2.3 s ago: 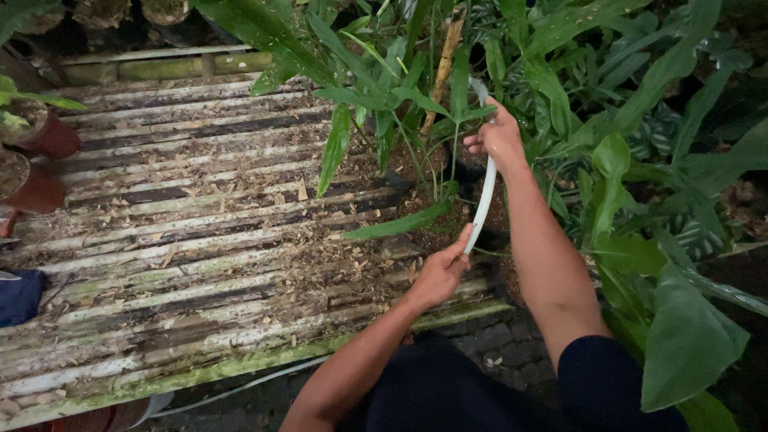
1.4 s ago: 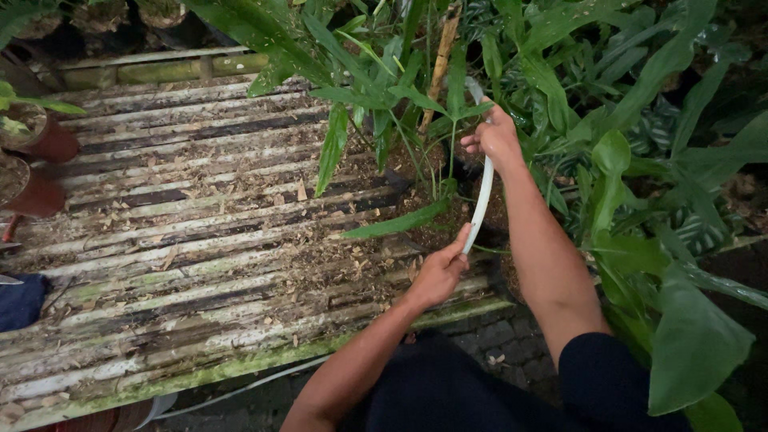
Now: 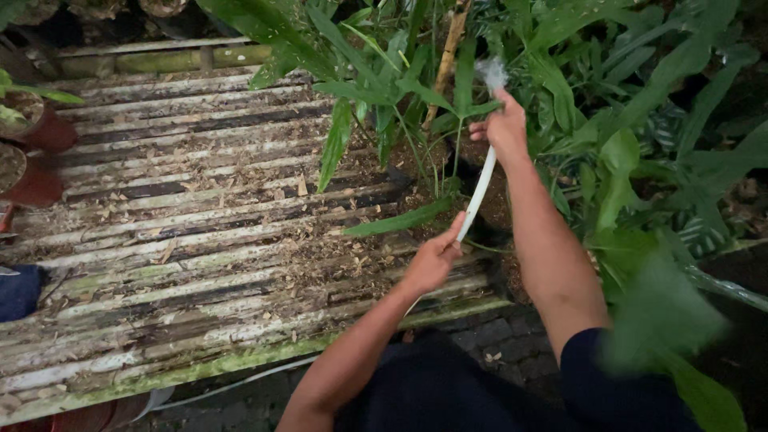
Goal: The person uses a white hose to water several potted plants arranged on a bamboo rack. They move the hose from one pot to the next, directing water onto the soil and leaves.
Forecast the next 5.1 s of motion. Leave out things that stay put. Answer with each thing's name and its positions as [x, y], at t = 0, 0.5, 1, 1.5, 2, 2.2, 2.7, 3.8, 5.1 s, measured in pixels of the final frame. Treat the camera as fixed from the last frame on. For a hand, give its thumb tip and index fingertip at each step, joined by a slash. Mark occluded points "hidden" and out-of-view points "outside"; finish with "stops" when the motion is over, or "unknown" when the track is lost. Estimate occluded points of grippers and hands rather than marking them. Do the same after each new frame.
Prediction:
white hose: [481, 190] [471, 218] [478, 245] [481, 251] [488, 240] [484, 235] [475, 251] stops
left hand: [458, 248]/[461, 211] [444, 270]/[450, 237] [448, 296]/[458, 263] [452, 301]/[461, 265] [457, 292]/[466, 255] [461, 286]/[467, 251] [454, 295]/[460, 263] [448, 298]/[456, 263] [448, 302]/[455, 268]
right hand: [493, 117]/[499, 81] [484, 158]/[495, 127] [485, 186]/[497, 153] [487, 190]/[493, 162] [497, 176]/[510, 149] [490, 175]/[513, 155] [486, 193]/[498, 179] [485, 193]/[503, 178] [486, 197]/[505, 182]

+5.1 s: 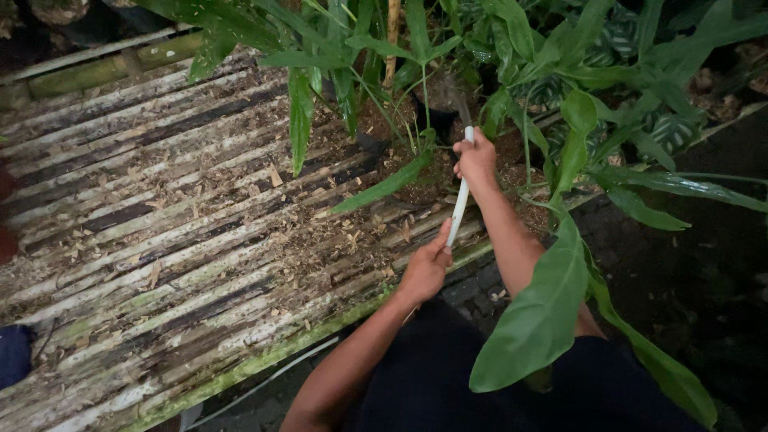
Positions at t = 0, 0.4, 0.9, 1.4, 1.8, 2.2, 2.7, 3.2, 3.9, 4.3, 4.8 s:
white hose: [461, 203] [461, 202] [461, 203] [461, 202] [462, 202] [461, 204] [470, 198] [463, 168] [488, 135] [500, 141] [491, 145]
left hand: [450, 254]/[449, 219] [449, 253]/[449, 219] [448, 251]/[448, 219] [448, 250]/[449, 218] [449, 250]/[450, 218] [449, 251]/[450, 219] [451, 257]/[452, 223] [459, 222]/[451, 188] [477, 199]/[469, 166] [485, 201]/[480, 168] [477, 211]/[472, 176]
right hand: [463, 142]/[478, 123] [462, 142]/[475, 122] [464, 141]/[477, 121] [462, 139]/[477, 119] [464, 141]/[479, 121] [463, 141]/[479, 121] [466, 133]/[477, 108] [457, 91]/[449, 79] [478, 55]/[485, 33] [486, 83]/[495, 79] [470, 81]/[473, 83]

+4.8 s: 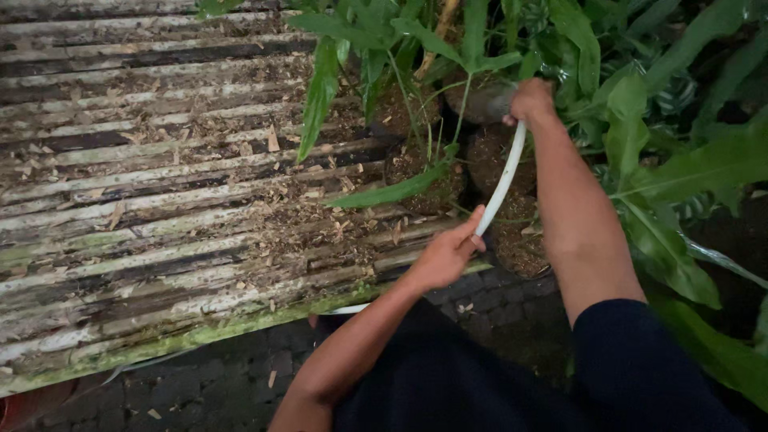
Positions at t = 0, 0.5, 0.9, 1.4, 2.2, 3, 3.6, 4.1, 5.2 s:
white hose: [509, 173] [498, 189] [475, 194] [474, 197] [490, 251] [501, 262] [507, 259] [507, 261] [496, 259]
left hand: [478, 240]/[482, 202] [473, 265]/[478, 225] [455, 270]/[457, 228] [454, 274]/[455, 231] [432, 308]/[449, 278] [448, 320]/[465, 287] [457, 318]/[474, 286] [457, 322]/[472, 289] [448, 319]/[462, 283]
right hand: [505, 97]/[508, 100] [477, 105]/[466, 89] [455, 108]/[447, 91] [453, 115]/[440, 93] [518, 178]/[526, 161] [519, 183]/[519, 190] [522, 172]/[520, 173] [525, 180]/[529, 167] [515, 177]/[519, 157]

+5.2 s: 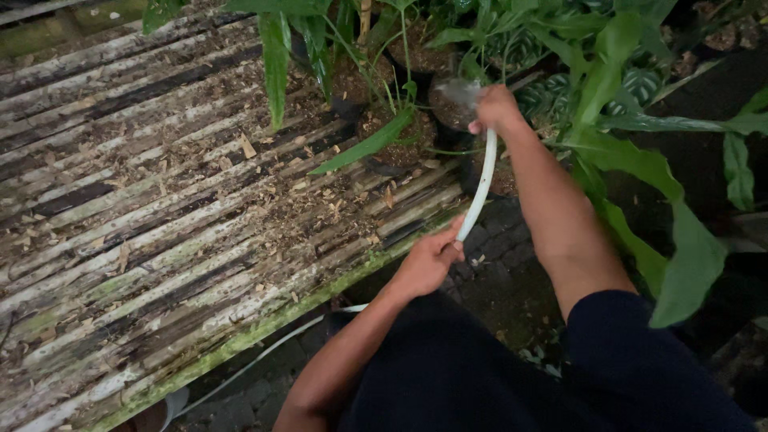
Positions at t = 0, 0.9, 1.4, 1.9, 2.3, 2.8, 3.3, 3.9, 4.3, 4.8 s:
white hose: [485, 182] [430, 204] [430, 211] [434, 213] [436, 213] [437, 215] [438, 214] [439, 213] [439, 215] [444, 208]
left hand: [458, 244]/[461, 209] [390, 258]/[399, 232] [389, 266]/[398, 240] [394, 270]/[408, 259] [398, 271]/[408, 245] [398, 272]/[408, 247] [400, 270]/[410, 245] [400, 272]/[410, 248] [402, 272]/[414, 256] [408, 265]/[416, 240]
right hand: [479, 106]/[477, 87] [464, 134]/[477, 112] [457, 141]/[469, 116] [457, 145]/[469, 121] [460, 145]/[468, 123] [458, 146]/[469, 124] [458, 147]/[466, 125] [458, 147]/[468, 123] [459, 144]/[468, 122] [471, 133]/[480, 108]

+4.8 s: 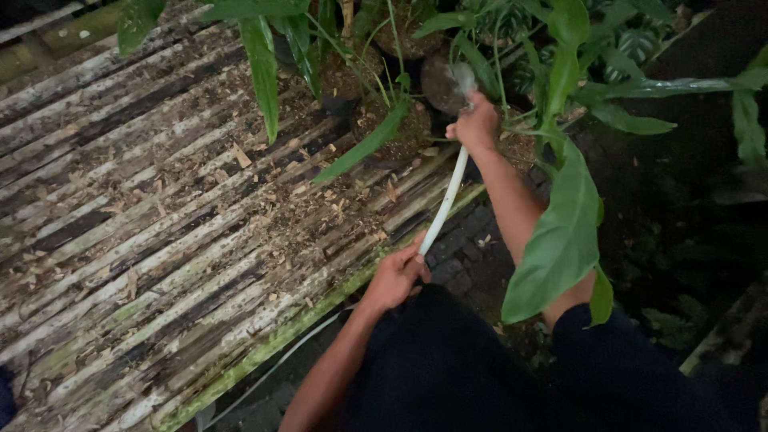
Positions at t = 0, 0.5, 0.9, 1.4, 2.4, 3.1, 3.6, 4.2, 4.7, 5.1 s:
white hose: [449, 197] [454, 228] [518, 241] [535, 216] [549, 232] [586, 205] [602, 181] [609, 175] [594, 178] [595, 180]
left hand: [420, 260]/[424, 233] [427, 293]/[435, 276] [489, 305]/[489, 288] [533, 277]/[526, 250] [556, 289]/[550, 259] [614, 257]/[602, 227] [649, 226]/[632, 203] [655, 222]/[629, 193] [634, 226]/[612, 199] [637, 225]/[611, 196]
right hand: [467, 117]/[474, 90] [449, 149]/[444, 124] [502, 161]/[499, 137] [506, 124]/[500, 99] [520, 169]/[503, 149] [521, 162]/[500, 152] [525, 148]/[507, 136] [530, 143]/[506, 130] stops

